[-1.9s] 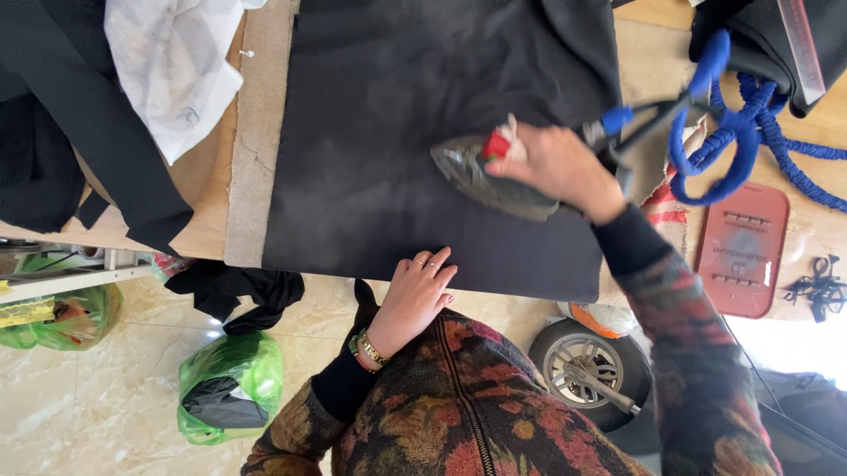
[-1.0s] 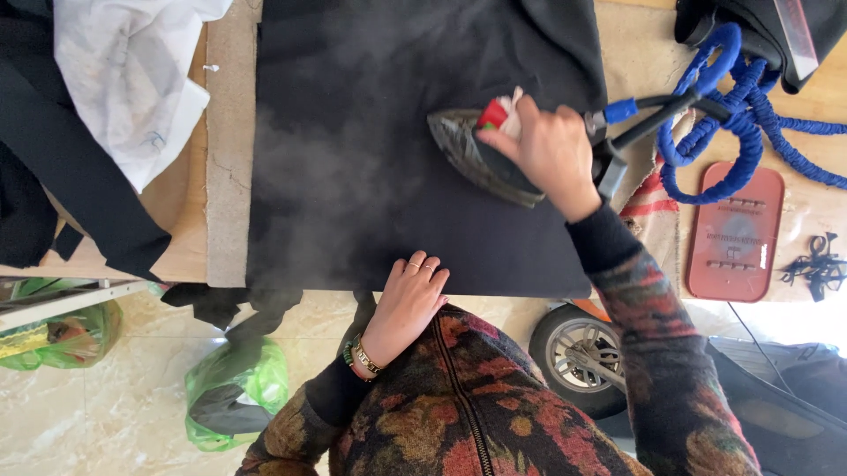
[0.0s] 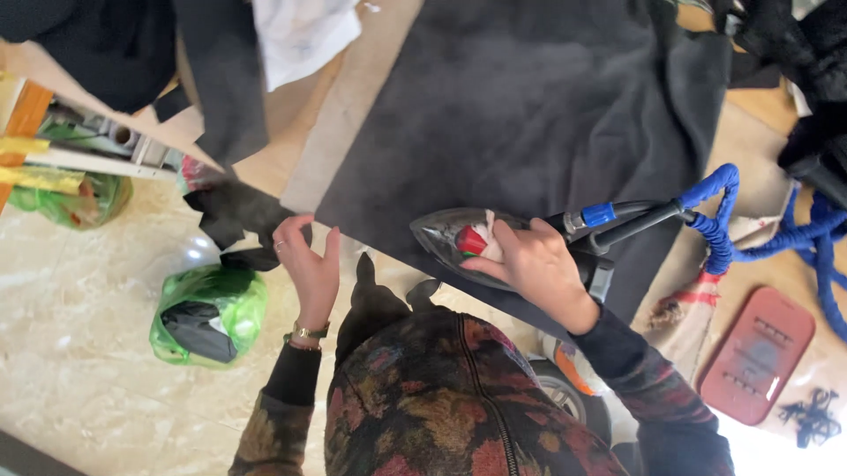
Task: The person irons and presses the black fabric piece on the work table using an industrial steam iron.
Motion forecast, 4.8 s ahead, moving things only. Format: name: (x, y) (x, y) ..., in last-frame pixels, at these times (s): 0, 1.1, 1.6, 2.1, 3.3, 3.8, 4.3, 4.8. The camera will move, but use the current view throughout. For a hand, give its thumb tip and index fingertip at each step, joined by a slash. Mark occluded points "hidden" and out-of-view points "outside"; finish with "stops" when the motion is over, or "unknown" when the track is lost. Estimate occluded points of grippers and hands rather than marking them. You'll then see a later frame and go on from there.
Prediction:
steam iron with blue hose: (487, 251) (432, 261) (392, 198) (394, 201) (410, 143) (398, 231) (399, 201) (388, 207)
left hand: (339, 229)/(314, 220) (340, 252)/(333, 250) (331, 255)/(329, 253) (327, 252)/(326, 250) (318, 241)/(322, 245) (321, 249)/(325, 245) stops
right hand: (465, 263)/(503, 246) (408, 275)/(444, 249) (367, 191)/(410, 170) (373, 201)/(419, 181) (391, 116)/(437, 115) (367, 252)/(408, 221) (370, 205)/(413, 190) (355, 224)/(392, 189)

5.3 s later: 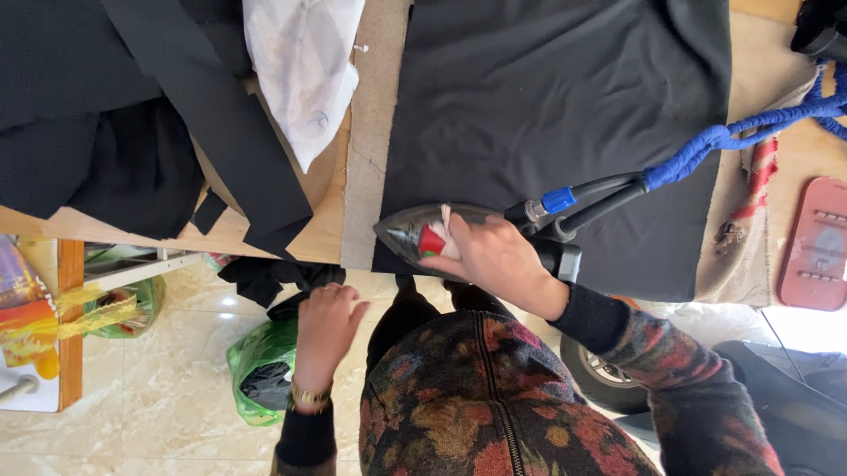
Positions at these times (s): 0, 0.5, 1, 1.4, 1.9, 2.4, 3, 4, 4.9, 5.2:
steam iron with blue hose: (450, 242) (447, 193) (450, 193) (452, 194) (478, 262) (530, 251) (472, 144) (467, 153) (461, 137) (460, 122)
left hand: (372, 308)/(359, 300) (415, 291)/(411, 271) (406, 284)/(401, 266) (405, 281)/(400, 265) (403, 272)/(396, 258) (425, 281)/(421, 258) (426, 285)/(422, 263) (427, 270)/(417, 270) (416, 261)/(410, 267) (413, 262)/(408, 269)
right hand: (422, 267)/(457, 235) (418, 198)/(456, 166) (423, 196)/(459, 158) (423, 205)/(456, 160) (450, 291)/(476, 247) (510, 264)/(542, 229) (449, 122)/(488, 88) (444, 140)/(482, 110) (438, 108)/(482, 104) (438, 83)/(482, 81)

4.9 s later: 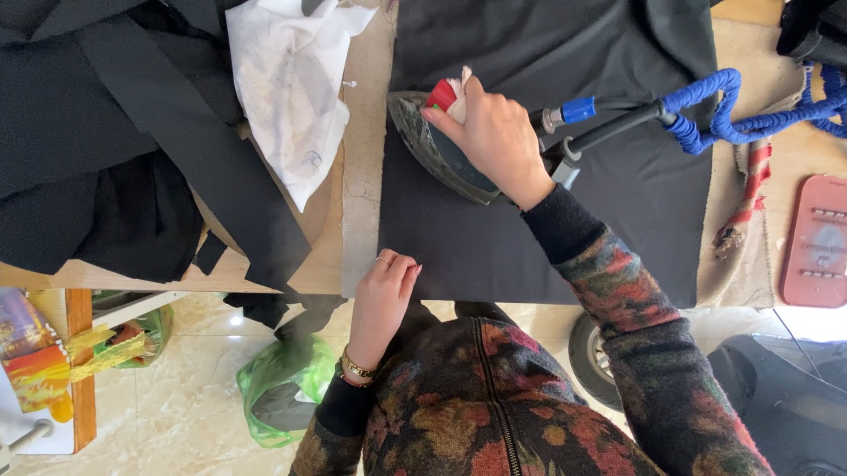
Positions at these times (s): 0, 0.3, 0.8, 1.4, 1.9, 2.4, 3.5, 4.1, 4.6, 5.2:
steam iron with blue hose: (453, 143) (451, 128) (456, 150) (469, 241) (458, 159) (442, 134) (422, 140) (420, 138) (419, 136) (467, 214)
left hand: (416, 267)/(411, 274) (414, 269)/(409, 275) (409, 269)/(405, 274) (404, 261)/(400, 261) (403, 266)/(399, 266) (412, 268)/(405, 265) (418, 276)/(404, 261) (417, 277)/(403, 260) (416, 271)/(403, 256) (411, 264)/(396, 254)
right hand: (428, 116)/(472, 109) (427, 91)/(470, 87) (433, 131)/(473, 108) (442, 253)/(478, 228) (429, 145)/(470, 107) (410, 108)/(450, 79) (386, 117)/(428, 100) (383, 114)/(423, 88) (380, 114)/(421, 95) (439, 220)/(465, 185)

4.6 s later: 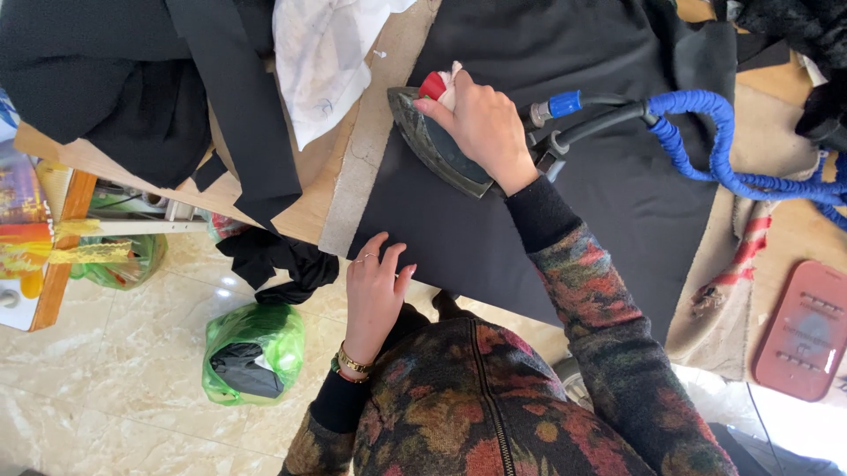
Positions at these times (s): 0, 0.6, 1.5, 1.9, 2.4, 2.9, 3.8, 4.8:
steam iron with blue hose: (449, 139) (474, 223) (469, 200) (547, 299) (765, 357) (828, 366) (818, 360) (818, 360)
large black fabric piece: (566, 159) (566, 159) (566, 159) (566, 159) (566, 159) (564, 153) (558, 160) (527, 184)
left hand: (412, 267)/(403, 249) (409, 259)/(397, 246) (396, 250)/(386, 245) (388, 242)/(369, 220) (377, 228)/(358, 205) (364, 225)/(345, 213) (366, 232)/(354, 233) (334, 233)/(324, 247)
right hand: (418, 107)/(460, 101) (446, 220)/(480, 195) (438, 194)/(470, 166) (530, 304)/(551, 265) (807, 334)/(819, 324) outside (665, 297)/(678, 300) (683, 301)/(692, 304)

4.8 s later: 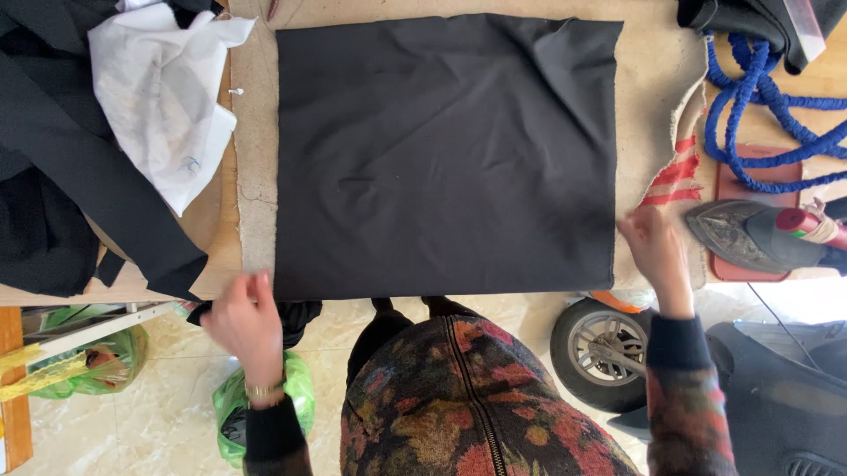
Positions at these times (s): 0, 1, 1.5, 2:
large black fabric piece: (446, 159) (434, 186) (447, 192) (436, 170)
left hand: (266, 270)/(263, 286) (307, 125)/(306, 142) (318, 123)/(306, 117) outside/(253, 8)
right hand: (620, 220)/(631, 219) (620, 65)/(636, 68) (579, 100)/(588, 82) (631, 30)/(629, 29)

